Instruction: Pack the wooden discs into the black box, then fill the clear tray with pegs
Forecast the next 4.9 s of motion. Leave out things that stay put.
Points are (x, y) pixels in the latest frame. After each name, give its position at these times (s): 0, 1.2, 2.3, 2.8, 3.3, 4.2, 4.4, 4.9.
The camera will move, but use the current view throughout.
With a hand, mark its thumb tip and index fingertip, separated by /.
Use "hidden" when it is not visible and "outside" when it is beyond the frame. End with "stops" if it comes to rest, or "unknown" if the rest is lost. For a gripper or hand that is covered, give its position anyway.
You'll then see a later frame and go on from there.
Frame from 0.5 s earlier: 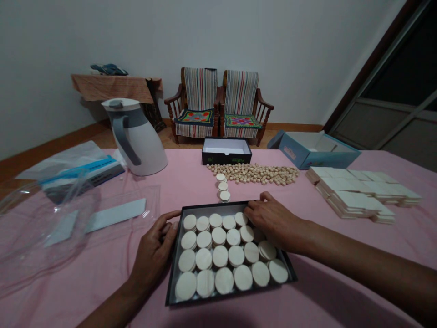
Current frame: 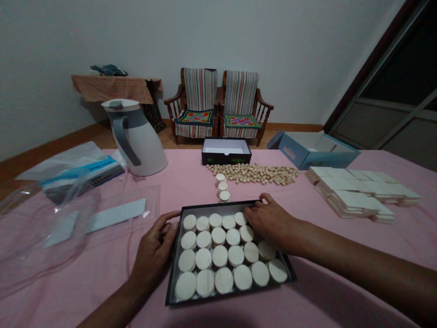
stack of pale wooden discs: (221, 179) (221, 179) (234, 175) (261, 227) (260, 228) (255, 220) stops
right hand: (259, 225)/(251, 220) (237, 183)/(228, 178) (241, 179)/(233, 178) (268, 229)/(261, 228) (271, 233)/(259, 231) (263, 216)/(258, 220) (262, 217)/(258, 222) (262, 219)/(253, 223)

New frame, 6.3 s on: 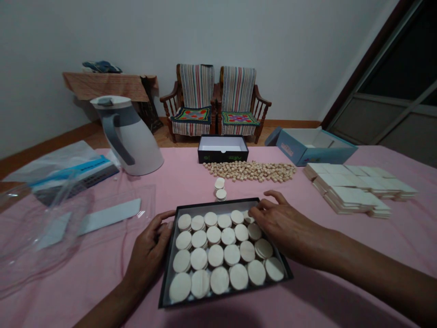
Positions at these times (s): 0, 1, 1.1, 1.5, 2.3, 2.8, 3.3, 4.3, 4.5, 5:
shallow black box of wooden discs: (223, 250) (223, 250) (223, 250) (223, 250) (223, 250) (223, 250) (223, 250) (292, 235) (294, 206) (284, 205)
small stack of pale wooden discs: (219, 184) (219, 182) (220, 183) (227, 178) (249, 215) (250, 216) (250, 218) (330, 240) (313, 225) (287, 228)
left hand: (175, 223)/(176, 212) (174, 223)/(176, 212) (174, 224)/(176, 212) (174, 223)/(176, 212) (176, 223)/(176, 212) (175, 223)/(176, 212) (176, 222)/(177, 212) (237, 243)/(236, 230) (273, 263)/(269, 241) (257, 229)/(239, 203)
right hand: (269, 224)/(258, 227) (227, 183)/(216, 182) (224, 186)/(217, 184) (231, 183)/(225, 179) (258, 216)/(251, 217) (259, 208)/(255, 214) (238, 204)/(238, 206) (316, 212)/(329, 225) (327, 208)/(331, 221) (305, 232)/(313, 257)

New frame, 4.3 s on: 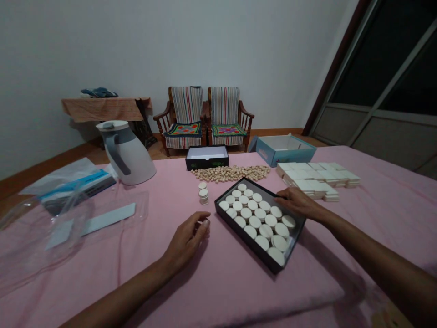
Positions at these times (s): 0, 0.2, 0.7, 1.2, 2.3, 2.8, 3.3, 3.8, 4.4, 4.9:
shallow black box of wooden discs: (259, 220) (262, 198) (250, 195) (248, 196) (243, 195) (241, 194) (237, 192) stops
small stack of pale wooden discs: (289, 221) (279, 212) (252, 212) (246, 214) (225, 208) (223, 207) hidden hidden hidden hidden
small stack of pale wooden discs: (203, 193) (203, 193) (203, 193) (203, 193) (203, 193) (203, 193) (203, 193) (199, 194) (200, 194) (211, 188)
left hand: (209, 222)/(212, 217) (236, 234)/(237, 223) (227, 214)/(217, 198) (237, 225)/(226, 204) (201, 204)/(201, 193) (200, 208)/(199, 194) (191, 204)/(185, 191) stops
right hand: (275, 200)/(285, 208) (285, 196)/(289, 206) (262, 212)/(270, 232) (273, 181)/(271, 179) (276, 184)/(269, 184) (272, 183)/(264, 181) (210, 193)/(208, 189) (195, 196)/(202, 187) (198, 197)/(202, 187) (197, 197)/(199, 192)

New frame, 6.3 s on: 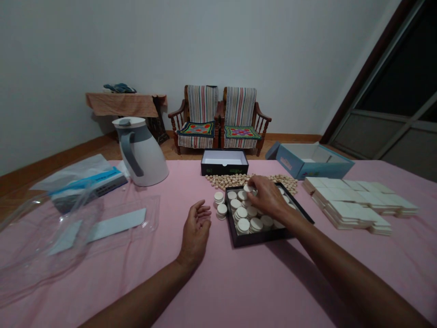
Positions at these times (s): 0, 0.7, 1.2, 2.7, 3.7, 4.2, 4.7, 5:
small stack of pale wooden discs: (249, 188) (248, 199) hidden hidden hidden hidden hidden hidden
pale wooden disc: (218, 196) (218, 196) (218, 196) (273, 185) hidden hidden hidden hidden
small stack of pale wooden discs: hidden hidden hidden (220, 199) (220, 199) (218, 200) (221, 186) (243, 191)
right hand: (251, 192)/(250, 188) (252, 201)/(246, 203) (220, 198)/(214, 198) (275, 188)/(272, 184) (226, 195)/(217, 195) (223, 204)/(215, 202) (225, 190)/(218, 187) (248, 193)/(242, 189)

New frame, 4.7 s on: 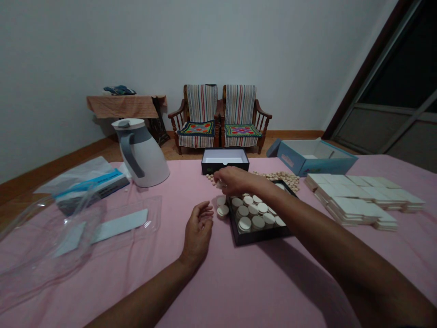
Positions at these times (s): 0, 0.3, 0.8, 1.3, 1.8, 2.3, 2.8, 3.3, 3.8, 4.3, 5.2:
small stack of pale wooden discs: (221, 185) (243, 190) (243, 191) (250, 192) hidden hidden hidden hidden hidden hidden hidden
left hand: (211, 220)/(209, 205) (211, 219)/(209, 204) (212, 219)/(209, 204) (212, 218)/(209, 204) (212, 219)/(210, 205) (213, 219)/(210, 205) (213, 219)/(216, 209) (234, 242)/(240, 229) (221, 223)/(221, 210) (222, 226)/(227, 222) (222, 226)/(227, 222)
right hand: (225, 189)/(218, 186) (249, 191)/(242, 187) (247, 197)/(243, 195) (252, 197)/(248, 194) (238, 198)/(235, 194) (243, 206)/(236, 209) (252, 224)/(237, 226) (251, 227)/(250, 230) (255, 221)/(238, 226) (257, 230)/(243, 242) (256, 230)/(261, 239)

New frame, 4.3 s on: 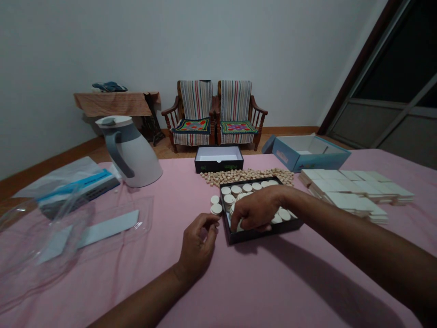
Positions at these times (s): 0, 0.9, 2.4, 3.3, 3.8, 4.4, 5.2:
left hand: (214, 226)/(220, 221) (215, 226)/(219, 222) (215, 224)/(219, 223) (214, 224)/(219, 221) (213, 223)/(217, 221) (212, 239)/(220, 237) (212, 221)/(216, 219)
right hand: (249, 229)/(236, 242) (249, 229)/(253, 238) (235, 210)/(235, 214) (234, 197)/(230, 205) (235, 194)/(224, 193) (234, 212)/(225, 214) (232, 217)/(222, 220)

